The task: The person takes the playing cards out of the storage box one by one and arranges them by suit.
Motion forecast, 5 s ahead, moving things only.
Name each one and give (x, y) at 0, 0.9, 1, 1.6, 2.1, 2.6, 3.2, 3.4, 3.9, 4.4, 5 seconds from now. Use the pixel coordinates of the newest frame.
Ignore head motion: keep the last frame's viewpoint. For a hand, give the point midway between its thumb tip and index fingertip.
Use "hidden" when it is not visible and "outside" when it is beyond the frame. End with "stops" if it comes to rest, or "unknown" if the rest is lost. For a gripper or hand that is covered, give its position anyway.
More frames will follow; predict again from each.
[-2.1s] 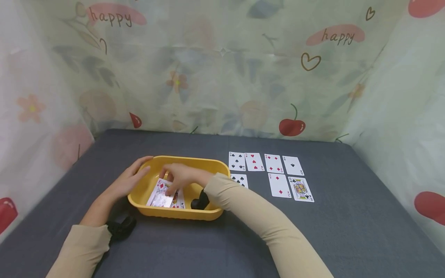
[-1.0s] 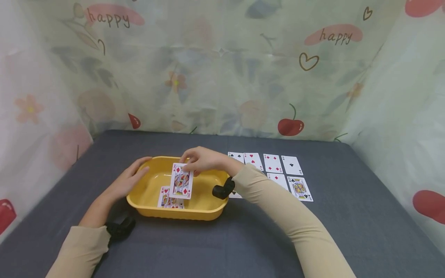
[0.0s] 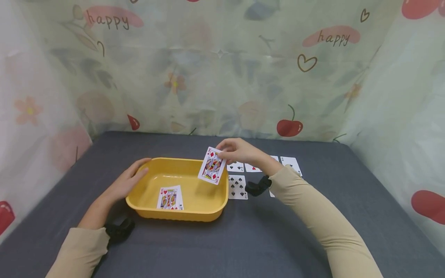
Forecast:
queen of diamonds card: (213, 166) (253, 167) (255, 167) (273, 180) (280, 200) (284, 213) stops
right hand: (217, 154) (254, 154) (257, 155) (274, 166) (281, 184) (283, 196) (283, 198) (283, 197) (275, 179) (243, 167) (201, 164)

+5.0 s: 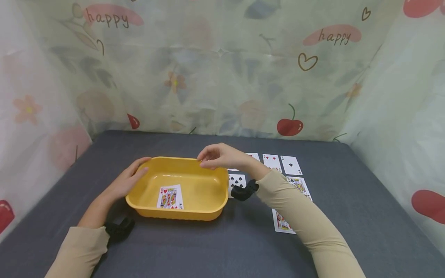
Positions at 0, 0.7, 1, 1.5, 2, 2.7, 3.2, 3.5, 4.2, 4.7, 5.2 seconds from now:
jack of hearts card: (168, 198) (168, 198) (168, 198) (168, 199) (168, 199) (167, 195) (173, 192) (177, 188) (189, 180) (201, 172) (211, 170)
right hand: (201, 163) (176, 172) (171, 180) (173, 189) (175, 191) (175, 184) (178, 174) (181, 170) (195, 162) (210, 155) (221, 155)

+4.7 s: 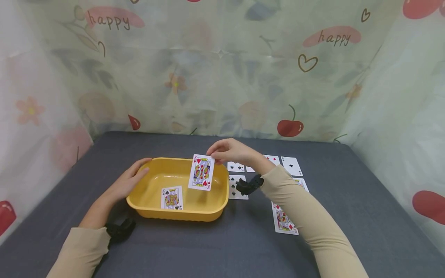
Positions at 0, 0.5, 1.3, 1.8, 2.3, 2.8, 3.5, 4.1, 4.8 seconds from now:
jack of hearts card: (202, 172) (211, 171) (240, 170) (254, 174) (259, 180) (259, 183) stops
right hand: (210, 156) (221, 156) (244, 152) (257, 156) (263, 162) (263, 167) (264, 169) (252, 161) (208, 161)

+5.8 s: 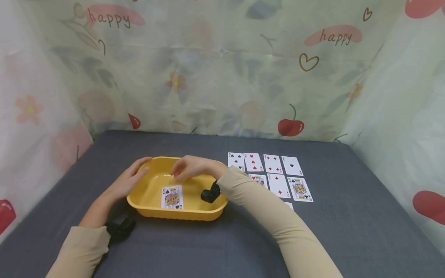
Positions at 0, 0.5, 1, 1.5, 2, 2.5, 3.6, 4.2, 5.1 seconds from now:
king of spades card: (172, 198) (172, 198) (173, 200) (173, 197) (176, 191) (183, 186) (208, 176) (222, 175) (244, 189)
right hand: (175, 177) (174, 183) (174, 190) (174, 185) (177, 175) (185, 169) (212, 159) (227, 158) (245, 172)

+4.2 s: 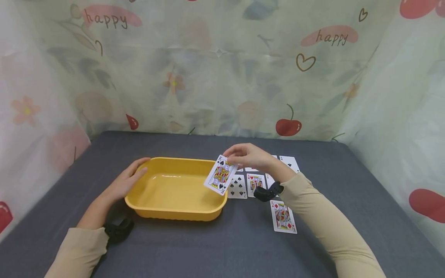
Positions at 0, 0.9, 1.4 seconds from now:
king of spades card: (220, 175) (243, 189) hidden
right hand: (226, 158) (243, 172) unknown

